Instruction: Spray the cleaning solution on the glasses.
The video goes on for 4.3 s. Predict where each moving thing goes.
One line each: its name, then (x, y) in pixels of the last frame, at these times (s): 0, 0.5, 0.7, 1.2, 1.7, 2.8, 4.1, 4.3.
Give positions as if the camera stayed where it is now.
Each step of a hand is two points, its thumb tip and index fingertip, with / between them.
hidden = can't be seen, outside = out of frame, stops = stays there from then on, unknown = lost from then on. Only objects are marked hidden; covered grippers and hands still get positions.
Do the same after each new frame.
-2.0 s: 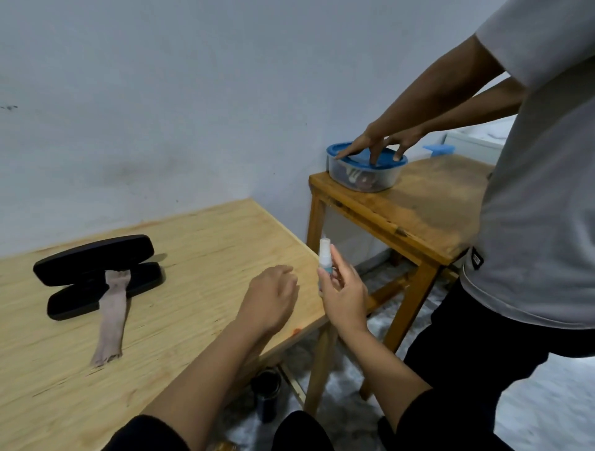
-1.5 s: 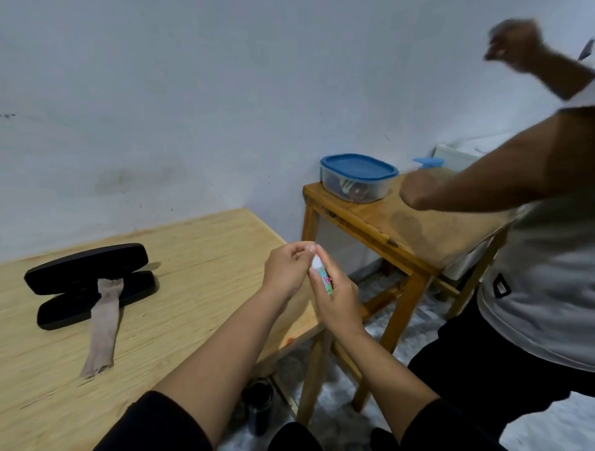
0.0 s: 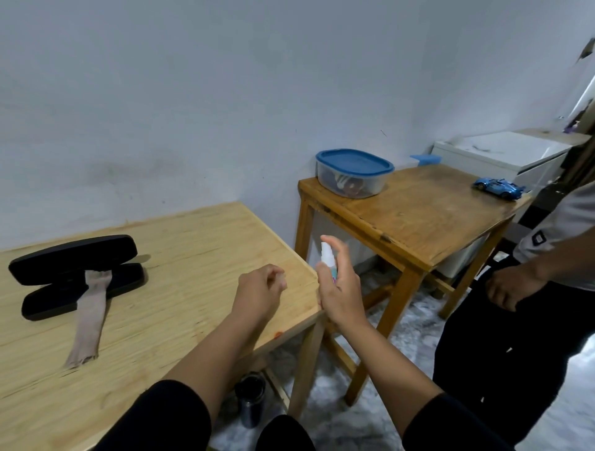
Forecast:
small white spray bottle: (329, 262) (326, 249) (311, 238) (199, 225) outside outside outside outside
left hand: (284, 275)/(284, 269) (272, 260)/(261, 249) (260, 246)/(243, 247) (126, 242)/(104, 236) outside outside outside outside
right hand: (318, 260)/(316, 237) (321, 246)/(316, 230) (305, 237)/(299, 220) (192, 225)/(186, 204) outside outside outside outside

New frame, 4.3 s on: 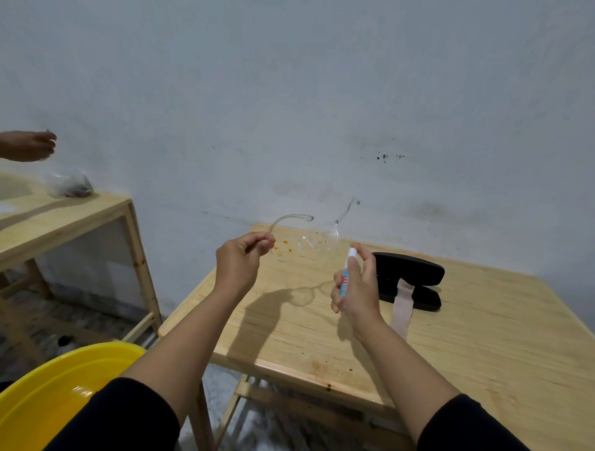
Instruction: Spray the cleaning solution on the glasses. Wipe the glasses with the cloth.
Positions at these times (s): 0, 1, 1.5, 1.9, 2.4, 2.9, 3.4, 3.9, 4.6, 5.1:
small white spray bottle: (347, 274) (328, 269) (362, 267) (454, 281) outside outside outside stops
clear-framed glasses: (304, 241) (307, 230) (314, 234) (364, 247) (469, 278) (492, 291) (490, 282) (429, 246) (326, 244) (331, 252)
pinkish-beige cleaning cloth: (402, 309) (402, 309) (402, 309) (402, 309) (402, 309) (402, 309) (402, 309) (402, 309) (398, 318) (396, 324)
left hand: (266, 240)/(274, 239) (267, 231)/(276, 227) (276, 233)/(283, 230) (322, 240)/(329, 238) (421, 263)/(426, 261) (442, 276)/(452, 277) (441, 265)/(447, 263) (383, 232)/(391, 233) (295, 241)/(300, 239) (299, 248)/(306, 247)
right hand: (350, 256)/(347, 244) (326, 261)/(321, 243) (364, 251)/(365, 235) (461, 266)/(465, 248) outside outside outside (559, 297)/(574, 276) (403, 288)/(402, 278) (399, 293)/(391, 292)

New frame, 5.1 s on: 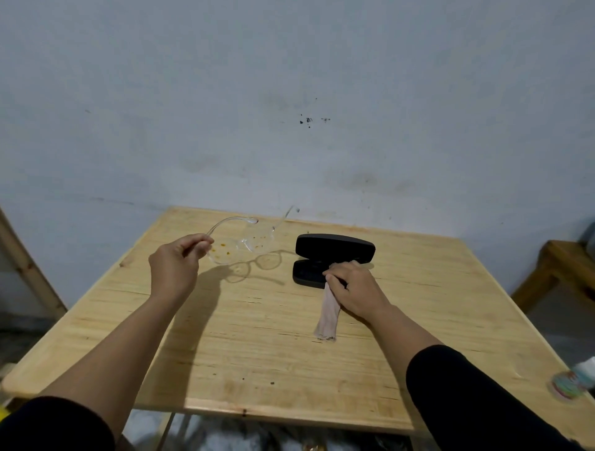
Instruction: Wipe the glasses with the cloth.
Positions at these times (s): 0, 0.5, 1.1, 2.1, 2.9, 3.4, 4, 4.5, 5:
clear-framed glasses: (244, 245) (248, 245) (265, 256) (297, 280) (286, 276) (292, 276) (284, 276) (285, 271) (282, 267)
pinkish-beige cleaning cloth: (328, 312) (328, 311) (328, 316) (318, 280) (306, 283) (310, 281) (302, 288) (306, 278) (305, 277)
left hand: (208, 241)/(214, 240) (213, 242)/(220, 239) (226, 250)/(233, 249) (259, 274)/(269, 270) (241, 264)/(251, 261) (251, 263)/(261, 258) (243, 255)/(250, 247) (241, 258)/(250, 253) (236, 256)/(245, 252)
right hand: (330, 277)/(323, 276) (327, 279)/(330, 285) (323, 312)/(321, 297) (330, 269)/(330, 269) (324, 278)/(313, 279) (324, 270)/(326, 264) (305, 285)/(298, 280) (325, 271)/(319, 261) (318, 266)/(323, 263)

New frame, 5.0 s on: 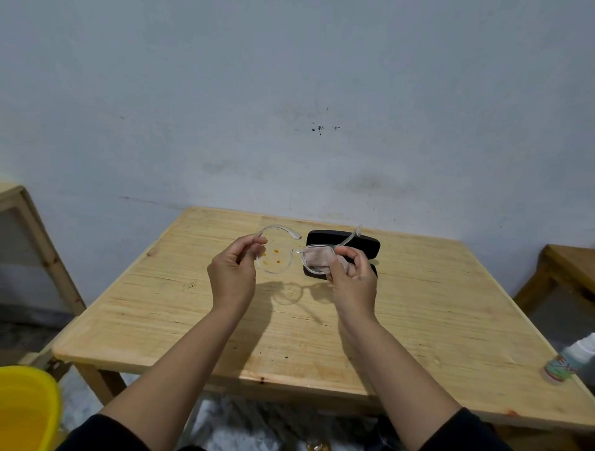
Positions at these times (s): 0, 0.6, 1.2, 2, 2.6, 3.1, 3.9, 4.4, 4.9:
clear-framed glasses: (297, 254) (300, 259) (292, 266) (306, 260) (298, 258) (302, 259) (302, 254) (293, 251) (300, 255)
pinkish-beige cleaning cloth: (319, 259) (318, 262) (300, 281) (325, 251) (309, 267) (322, 254) (309, 264) (318, 261) (314, 251)
left hand: (256, 243)/(266, 239) (262, 247)/(270, 243) (254, 245)/(265, 241) (264, 257)/(279, 252) (257, 247)/(269, 245) (258, 252)/(271, 248) (257, 250)/(269, 245) (245, 247)/(258, 241) (252, 254)/(268, 247)
right hand: (329, 253)/(334, 251) (325, 261)/(326, 253) (307, 282)/(299, 274) (337, 252)/(339, 244) (315, 258)/(308, 267) (339, 258)/(334, 251) (319, 252)/(310, 250) (329, 256)/(323, 252) (320, 252)/(316, 246)

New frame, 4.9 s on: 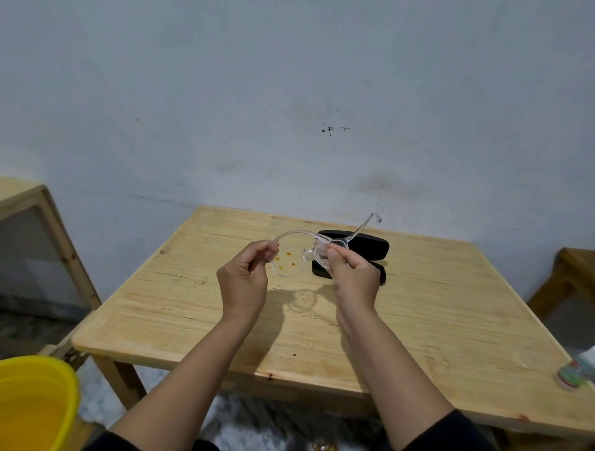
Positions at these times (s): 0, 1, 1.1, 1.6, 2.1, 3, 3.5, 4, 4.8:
clear-framed glasses: (309, 255) (303, 250) (306, 245) (310, 245) (316, 252) (315, 239) (309, 251) (315, 244) (302, 248)
pinkish-beige cleaning cloth: (323, 251) (287, 264) (288, 256) (292, 255) (288, 267) (300, 252) (281, 269) (299, 248) (274, 272)
left hand: (262, 253)/(277, 246) (263, 252)/(268, 245) (267, 254)/(272, 247) (274, 254)/(280, 248) (275, 255)/(285, 247) (281, 263)/(289, 258) (271, 256)/(273, 249) (276, 255)/(280, 250) (258, 252)/(262, 246)
right hand: (328, 252)/(324, 245) (291, 265)/(288, 258) (290, 256)/(288, 250) (301, 258)/(298, 247) (288, 259)/(282, 250) (302, 249)/(299, 240) (280, 261)/(273, 260) (305, 250)/(302, 241) (279, 264)/(270, 265)

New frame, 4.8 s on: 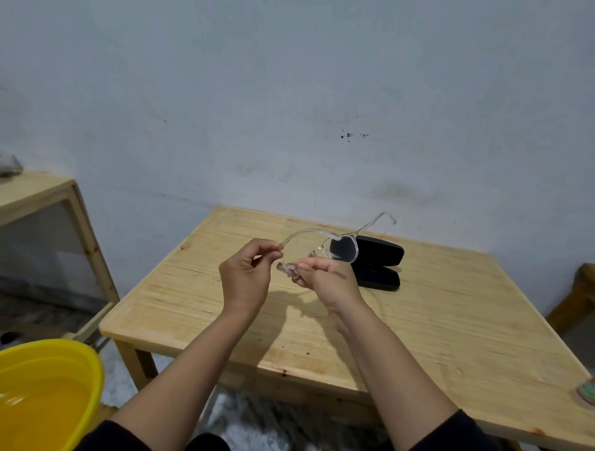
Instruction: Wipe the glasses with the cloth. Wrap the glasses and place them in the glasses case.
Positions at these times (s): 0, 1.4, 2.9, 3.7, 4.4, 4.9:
clear-framed glasses: (321, 249) (295, 241) (223, 262) (235, 263) stops
pinkish-beige cleaning cloth: (292, 271) (292, 260) (301, 280) (351, 281) (354, 272) (364, 276)
left hand: (278, 251)/(281, 246) (250, 244)/(252, 240) (193, 259)/(196, 249) (341, 266)/(343, 269) (351, 258)/(356, 253) (352, 262)/(357, 260)
right hand: (297, 264)/(289, 263) (297, 261)/(289, 257) (305, 276)/(303, 271) (356, 281)/(358, 270) (353, 266)/(360, 258) (361, 268)/(366, 281)

